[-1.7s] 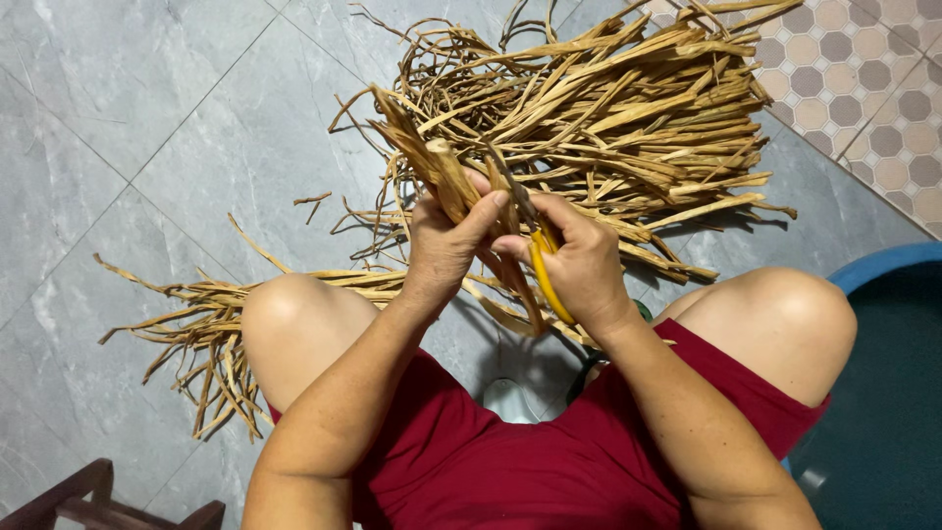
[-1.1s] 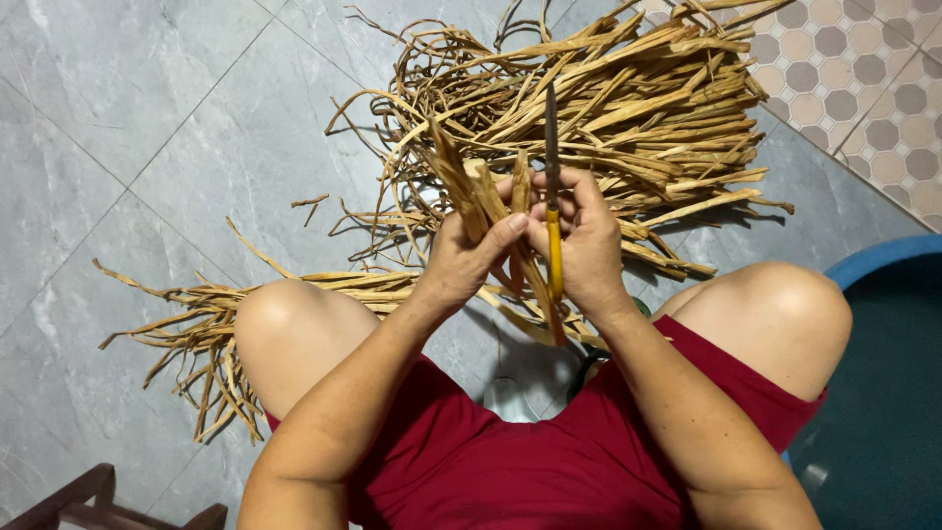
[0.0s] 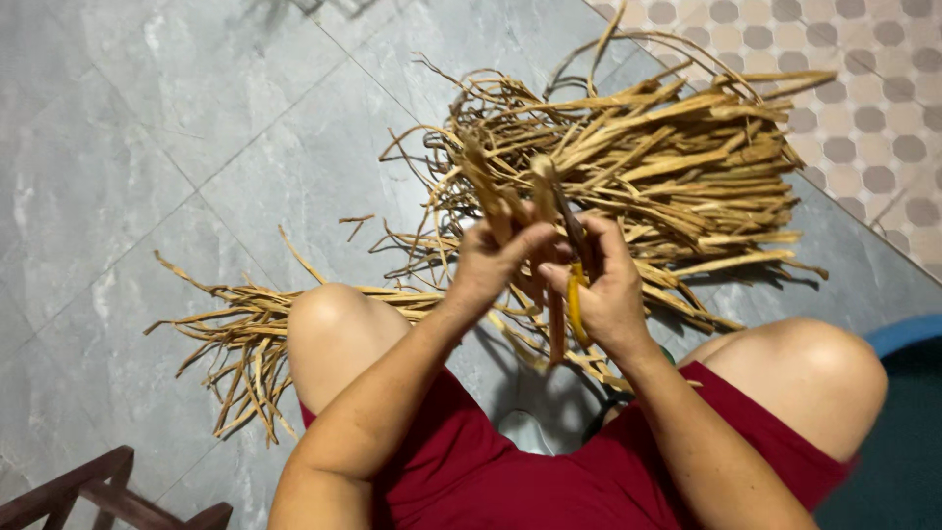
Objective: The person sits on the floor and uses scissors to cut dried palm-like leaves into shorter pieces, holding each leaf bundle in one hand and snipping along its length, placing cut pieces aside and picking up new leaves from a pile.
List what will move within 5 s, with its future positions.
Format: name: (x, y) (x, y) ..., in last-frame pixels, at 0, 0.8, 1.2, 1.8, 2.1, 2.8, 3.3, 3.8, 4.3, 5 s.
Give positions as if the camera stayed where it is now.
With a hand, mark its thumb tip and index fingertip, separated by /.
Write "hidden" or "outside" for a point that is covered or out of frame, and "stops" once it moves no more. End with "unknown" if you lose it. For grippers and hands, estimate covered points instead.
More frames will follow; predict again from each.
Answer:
yellow-handled scissors: (577, 253) (568, 259) (573, 260) (582, 246) (576, 249) (609, 236) (571, 236) (799, 237) (691, 225) (652, 259)
bunch of dried leaves: (515, 228) (515, 235) (515, 239) (520, 244) (519, 242) (556, 248) (551, 253) (667, 229) (548, 213) (396, 181)
left hand: (545, 228)/(546, 215) (543, 231)/(540, 236) (539, 233)/(537, 242) (546, 237)/(552, 238) (540, 230)/(550, 241) (573, 268)/(589, 260) (571, 295)/(582, 278) (550, 243)/(537, 221) (450, 135)/(468, 127) (379, 119)/(420, 116)
right hand: (544, 269)/(571, 222) (529, 283)/(572, 218) (538, 273)/(565, 222) (547, 269)/(566, 222) (549, 269)/(568, 221) (578, 251)/(593, 211) (541, 281)/(569, 210) (756, 196)/(814, 169) (640, 231)/(659, 213) (629, 237)/(655, 236)

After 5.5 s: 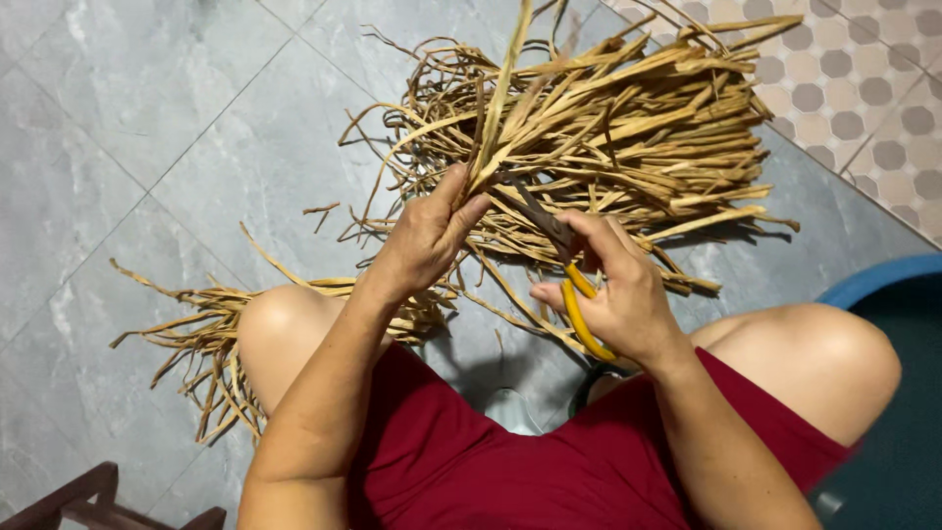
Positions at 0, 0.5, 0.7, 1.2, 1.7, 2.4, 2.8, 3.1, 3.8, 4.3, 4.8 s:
yellow-handled scissors: (568, 261) (554, 263) (567, 267) (577, 271) (569, 271) (545, 277) (552, 269) (550, 269) (557, 275) (566, 256) (573, 243)
bunch of dried leaves: (468, 191) (484, 211) (484, 201) (409, 194) (432, 218) (420, 220) (438, 228) (434, 224) (436, 230) (408, 227) (393, 242)
left hand: (483, 202)/(484, 175) (499, 228)/(489, 207) (492, 220)/(490, 202) (392, 197)/(441, 190) (421, 225)/(462, 225) (404, 214)/(458, 224) (425, 233)/(472, 242) (415, 228)/(466, 238) (423, 234)/(465, 242) (390, 233)/(437, 238) (366, 243)/(426, 250)
right hand: (537, 293)/(563, 219) (527, 292)/(555, 225) (531, 285)/(550, 233) (542, 284)/(553, 239) (539, 282)/(542, 246) (512, 296)/(524, 261) (521, 283)/(528, 255) (518, 286)/(524, 257) (527, 287)/(531, 269) (554, 275)/(541, 246) (569, 247)/(552, 231)

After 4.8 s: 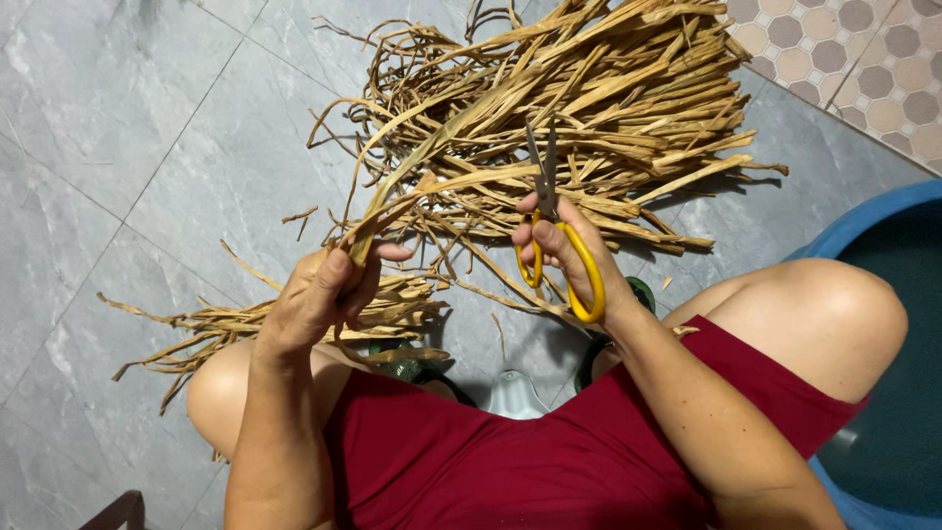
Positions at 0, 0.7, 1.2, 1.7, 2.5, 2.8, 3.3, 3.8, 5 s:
yellow-handled scissors: (549, 218) (444, 251) (607, 143) (457, 242) (698, 169) (795, 197) (832, 191) (825, 144) (540, 213)
bunch of dried leaves: (358, 243) (391, 245) (501, 218) (89, 361) (309, 313) (321, 304) (321, 304) hidden hidden
bunch of dried leaves: hidden hidden hidden hidden (565, 303) (565, 303) (596, 201) hidden (496, 187)
left hand: (330, 248)/(397, 245) (351, 235)/(360, 187) (475, 316)/(475, 283) (11, 350)/(47, 330) (323, 280)/(276, 312) (554, 280)/(559, 259) (607, 202)/(600, 203) unknown
right hand: (543, 224)/(527, 208) (412, 287)/(419, 235) (564, 85)/(572, 94) (459, 251)/(442, 216) (705, 157)/(706, 137) (828, 191)/(802, 166) (867, 201)/(835, 170) (816, 158)/(809, 115) (513, 235)/(521, 194)

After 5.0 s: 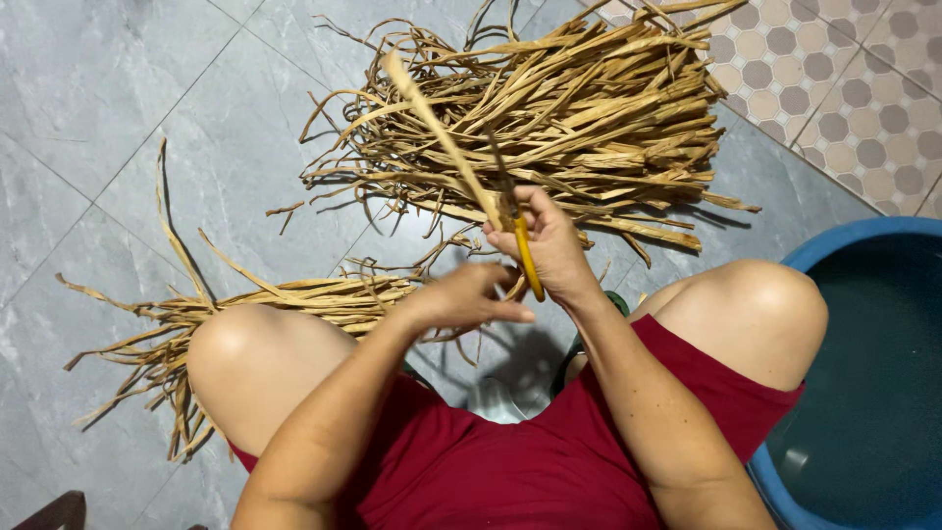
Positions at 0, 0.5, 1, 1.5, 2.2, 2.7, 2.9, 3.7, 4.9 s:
yellow-handled scissors: (517, 218) (513, 251) (572, 198) (598, 221) (554, 240) (528, 238) (523, 237) (525, 236) (588, 189)
bunch of dried leaves: (478, 191) (380, 200) (504, 237) (453, 211) (454, 204) (461, 220) (468, 219) (473, 221) (520, 249)
left hand: (519, 306)/(510, 287) (365, 130)/(384, 119) (543, 256)/(526, 250) (472, 209)/(477, 203) (483, 201)/(473, 179) (468, 188)/(477, 180) (477, 193)/(484, 185) (485, 199)/(490, 200) (531, 256)/(532, 218)
right hand: (491, 237)/(500, 201) (482, 258)/(486, 219) (540, 209)/(551, 174) (557, 236)/(573, 182) (517, 260)/(538, 206) (489, 266)/(528, 189) (482, 264)/(527, 184) (481, 252)/(519, 191) (542, 206)/(575, 157)

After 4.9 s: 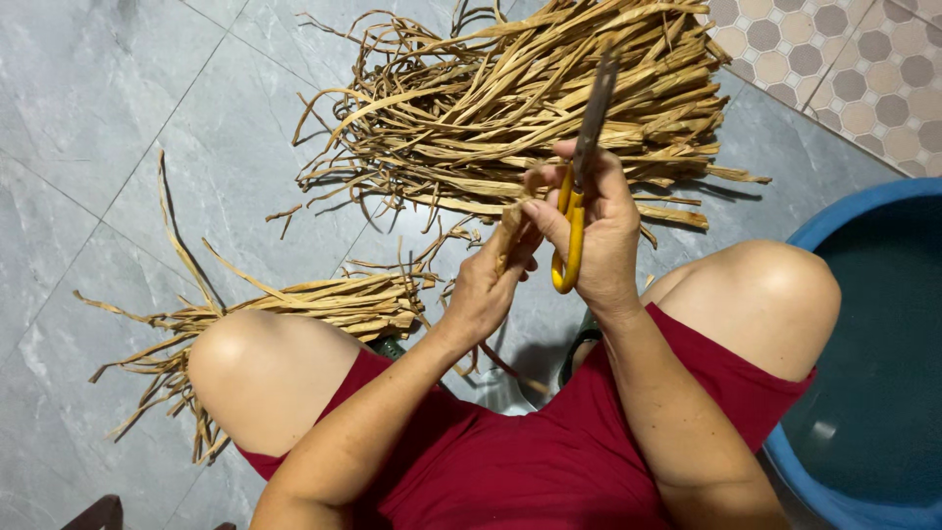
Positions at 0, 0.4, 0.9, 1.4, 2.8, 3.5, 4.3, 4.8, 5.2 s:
yellow-handled scissors: (575, 184) (615, 169) (585, 173) (517, 231) (513, 236) (543, 227) (585, 188) (553, 208) (516, 235)
bunch of dried leaves: (508, 250) (514, 245) (491, 261) (457, 242) (463, 243) (476, 244) (500, 252) (494, 251) (451, 239)
left hand: (525, 253)/(524, 213) (511, 243)/(532, 236) (507, 232)/(508, 230) (475, 201)/(473, 194) (478, 205)/(474, 200) (490, 216)/(481, 190) (523, 242)/(505, 220) (511, 232)/(515, 215) (453, 193)/(454, 187)
right hand: (529, 205)/(559, 151) (573, 197)/(587, 142) (554, 204)/(557, 151) (476, 255)/(507, 181) (468, 261)/(486, 193) (497, 233)/(523, 186) (535, 206)/(570, 156) (508, 223)/(535, 172) (479, 266)/(510, 189)

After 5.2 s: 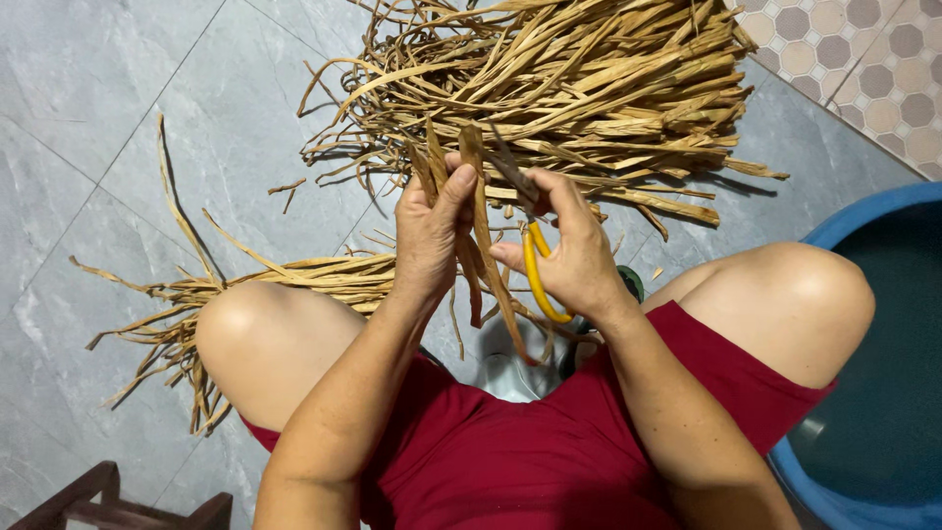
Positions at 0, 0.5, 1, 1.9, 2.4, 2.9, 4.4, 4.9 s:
yellow-handled scissors: (531, 221) (519, 232) (539, 208) (630, 189) (585, 244) (504, 278) (593, 204) (593, 200)
bunch of dried leaves: (464, 221) (465, 225) (472, 225) (560, 181) (442, 191) (375, 166) (373, 181) (367, 206)
left hand: (468, 174)/(469, 167) (471, 178)/(471, 176) (482, 185)/(484, 177) (508, 208)/(522, 219) (361, 90)/(392, 82) (291, 28)/(325, 26) (387, 177)/(415, 173) (374, 210)/(403, 207)
right hand: (491, 251)/(528, 172) (479, 253)/(506, 191) (497, 230)/(517, 181) (566, 181)/(607, 153) (528, 268)/(543, 224) (490, 301)/(489, 262) (549, 220)/(571, 170) (556, 207)/(569, 179)

